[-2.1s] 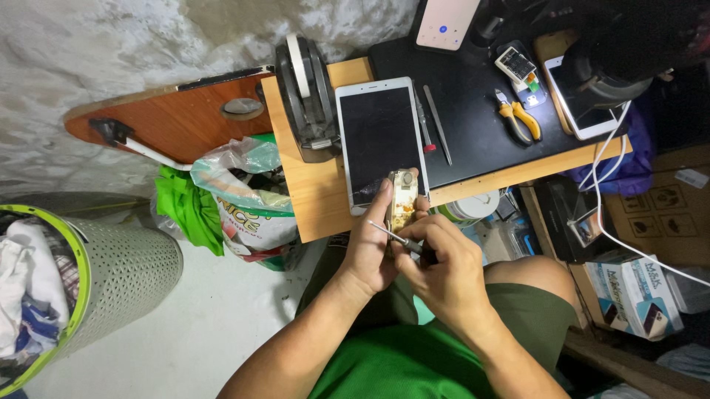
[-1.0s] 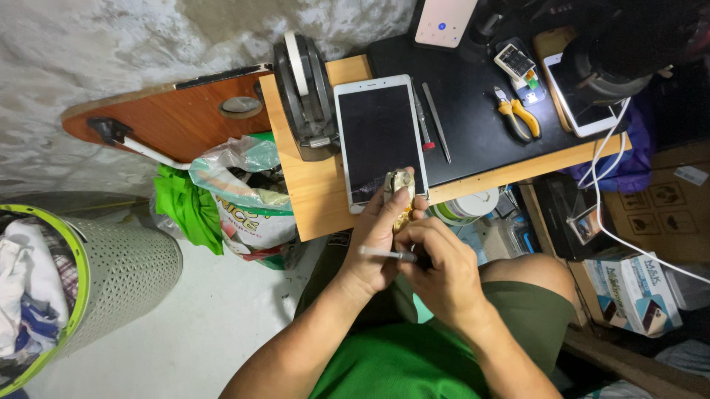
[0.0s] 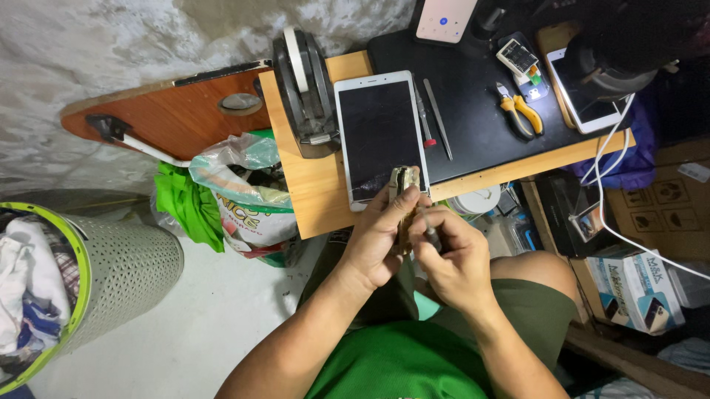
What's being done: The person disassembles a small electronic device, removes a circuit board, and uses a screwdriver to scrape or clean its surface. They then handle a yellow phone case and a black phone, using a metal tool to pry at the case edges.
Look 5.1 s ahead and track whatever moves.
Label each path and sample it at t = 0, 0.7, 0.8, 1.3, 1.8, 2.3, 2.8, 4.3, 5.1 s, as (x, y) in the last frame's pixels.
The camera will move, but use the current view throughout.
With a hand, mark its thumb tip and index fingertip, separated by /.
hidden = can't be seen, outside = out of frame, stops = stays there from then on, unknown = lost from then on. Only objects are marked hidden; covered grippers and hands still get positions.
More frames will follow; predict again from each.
black-handled screwdriver: (432, 235) (275, 129) (302, 130) (498, 111) (480, 98) (456, 108) stops
white phone back housing: (394, 188) hidden hidden hidden (395, 205) (400, 202) (400, 201) (313, 197) (329, 181)
stained white keypad panel: (408, 202) (410, 217) (410, 219) (411, 230) (406, 208) (414, 203) (430, 196) hidden hidden
left hand: (412, 185)/(421, 185) (436, 240)/(433, 249) (431, 242)/(432, 237) (398, 198)/(429, 194) (399, 180)/(420, 170) (408, 185)/(407, 162) (397, 179)/(406, 156) (317, 196)/(299, 165) (341, 197)/(333, 178)
right hand: (419, 240)/(416, 233) (269, 141)/(278, 135) (296, 150)/(308, 141) (498, 127)/(509, 112) (475, 117)/(488, 101) (410, 238)/(424, 207) (429, 229)/(426, 206) (440, 218)/(425, 211) (438, 223)/(419, 217)

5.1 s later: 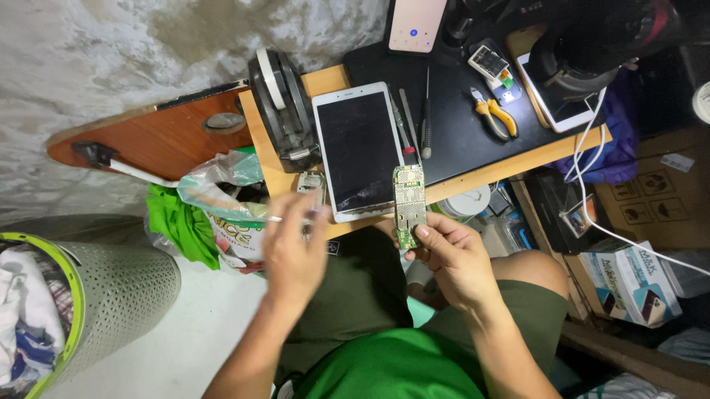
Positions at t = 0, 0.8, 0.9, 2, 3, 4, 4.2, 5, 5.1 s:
green circuit board: (409, 206) (416, 206) (417, 207) (425, 198) hidden (439, 199) stops
stained white keypad panel: hidden (420, 207) (421, 207) (421, 197) (442, 200) (435, 200) (436, 199) (431, 194) (430, 192)
left hand: (325, 208)/(316, 190) (406, 220)/(410, 205) (404, 219)/(411, 205) (417, 218)/(416, 204) (429, 241)/(426, 223) (421, 239)/(421, 229) (421, 238)/(422, 228) (417, 221)/(412, 221) (415, 222)/(411, 220)
right hand: (422, 228)/(404, 223) (418, 235)/(414, 196) (428, 235)/(415, 202) (421, 232)/(416, 202) (441, 222)/(426, 193) (427, 228)/(427, 196) (429, 227)/(429, 195) (434, 219)/(428, 190) (438, 217)/(427, 191)

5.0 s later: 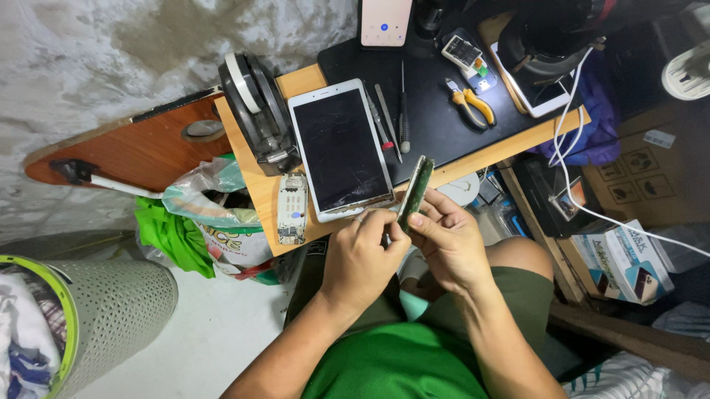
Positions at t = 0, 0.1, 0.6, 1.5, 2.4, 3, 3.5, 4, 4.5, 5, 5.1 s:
green circuit board: (418, 193) (418, 192) (419, 194) (411, 195) (402, 203) (403, 203) (401, 204) (402, 204) (400, 204) (387, 218) (388, 222)
white phone back housing: (292, 208) (292, 208) (292, 208) (292, 208) (292, 208) (286, 210) (218, 216) (221, 207) hidden hidden hidden
stained white keypad panel: (410, 191) (408, 188) (392, 187) (357, 188) hidden hidden hidden hidden hidden hidden hidden
left hand: (397, 219)/(392, 219) (395, 220)/(391, 218) (377, 218)/(377, 213) (341, 220)/(346, 212) (218, 210)/(220, 212) (303, 238)/(263, 208) (223, 245)/(192, 225) (230, 213)/(206, 190) (204, 208)/(192, 195) (372, 219)/(385, 200) (372, 219)/(389, 194)
right hand: (415, 215)/(409, 186) (419, 213)/(407, 188) (426, 211)/(405, 188) (429, 208)/(398, 193) (420, 214)/(391, 200) (421, 213)/(391, 200) (419, 213)/(390, 200) (419, 216)/(392, 201) (417, 211)/(389, 204) (410, 223)/(385, 219) (412, 223)/(386, 228)

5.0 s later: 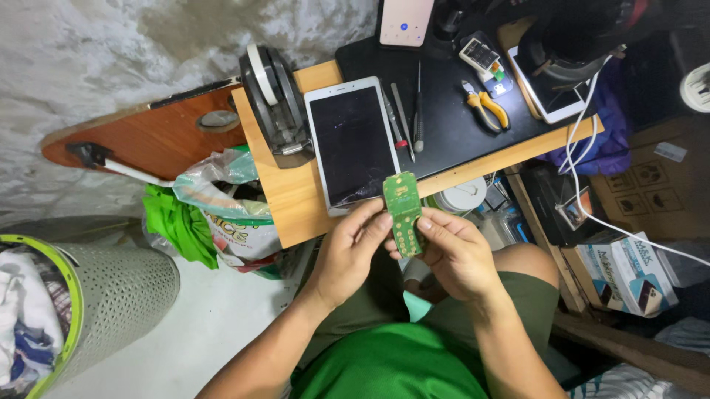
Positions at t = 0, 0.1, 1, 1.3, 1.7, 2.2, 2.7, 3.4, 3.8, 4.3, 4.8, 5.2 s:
green circuit board: (404, 214) (405, 217) (368, 203) (364, 211) (372, 208) (372, 207) (387, 205) (417, 208) (419, 209) (412, 212) (418, 214) (412, 211)
metal tweezers: (404, 122) (404, 122) (404, 122) (404, 122) (406, 116) (414, 113) (479, 193) (498, 229) (500, 226) (481, 229) (457, 228) (458, 212)
small perforated metal shield: hidden hidden hidden hidden (372, 219) (370, 217) (386, 215) (416, 218) (418, 219) (409, 219) stops
left hand: (390, 214)/(403, 196) (391, 213)/(408, 190) (345, 198)/(365, 174) (356, 196)/(371, 175) (374, 206)/(366, 169) (377, 218)/(368, 171) (391, 217)/(383, 169) (421, 237)/(405, 171) (423, 237)/(419, 179) (416, 238)/(412, 180) (416, 241)/(405, 177) (414, 240)/(398, 176)
right hand: (426, 220)/(400, 216) (428, 220)/(402, 224) (470, 263)/(473, 248) (417, 130)/(416, 121) (416, 126)/(423, 126) (413, 125)/(427, 128) (467, 202)/(464, 193) (466, 233)/(480, 221) (466, 235)/(480, 221) (459, 234)/(465, 222) (429, 234)/(434, 205) (432, 226)/(437, 218)

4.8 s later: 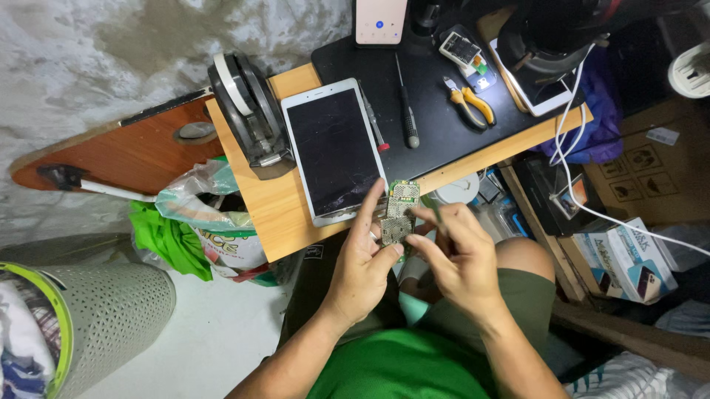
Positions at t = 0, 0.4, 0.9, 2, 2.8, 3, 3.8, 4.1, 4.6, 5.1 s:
metal tweezers: (442, 231) (442, 214) (472, 212) (435, 209) (438, 209) (438, 211) (438, 212) (438, 213) (441, 219) (478, 228)
small perforated metal shield: (396, 229) (395, 229) (427, 205) (392, 230) hidden hidden hidden hidden hidden hidden
left hand: (400, 247)/(385, 182) (398, 246)/(379, 181) (380, 223)/(392, 189) (370, 226)/(381, 219) (194, 207)/(188, 203) (207, 209)/(202, 201) (329, 227)/(346, 213) (377, 210)/(405, 197) (378, 208)/(404, 183) (372, 203)/(396, 186)
right hand: (413, 239)/(417, 209) (416, 230)/(422, 221) (442, 219)/(444, 207) (414, 224)/(408, 222) (420, 226)/(413, 225) (419, 227)/(413, 226) (420, 227)/(412, 232) (421, 231)/(409, 231) (445, 221)/(422, 230) (496, 212)/(450, 226)

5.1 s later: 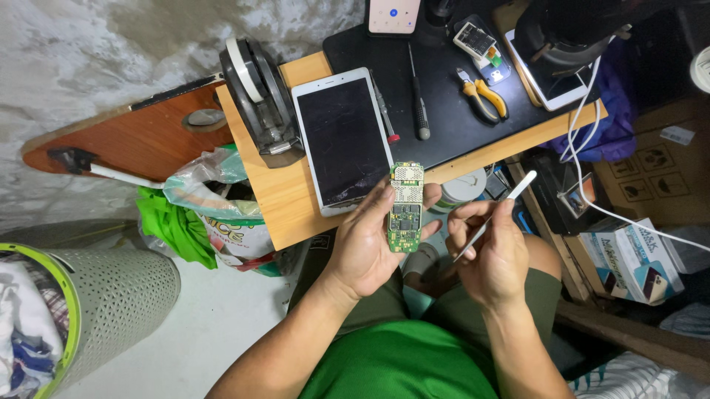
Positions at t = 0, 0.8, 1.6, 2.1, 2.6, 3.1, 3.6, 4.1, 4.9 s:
green circuit board: (405, 207) (406, 202) (399, 196) (401, 196) (401, 197) (401, 197) (403, 191) (405, 193) (400, 210)
metal tweezers: (495, 216) (490, 218) (484, 244) (469, 263) (469, 261) (470, 259) (461, 239) (465, 237) (468, 248)
left hand: (386, 188)/(411, 172) (388, 185)/(408, 166) (381, 193)/(394, 163) (382, 192)/(395, 161) (377, 189)/(395, 161) (375, 188)/(394, 155) (376, 186)/(383, 147) (369, 196)/(372, 160) (371, 210)/(375, 173)
right hand: (512, 202)/(464, 215) (462, 221)/(459, 217) (447, 236)/(451, 225) (435, 239)/(441, 231) (434, 238)/(439, 230) (435, 237)/(440, 227) (407, 238)/(439, 212) (414, 228)/(450, 205) (437, 224)/(424, 220)

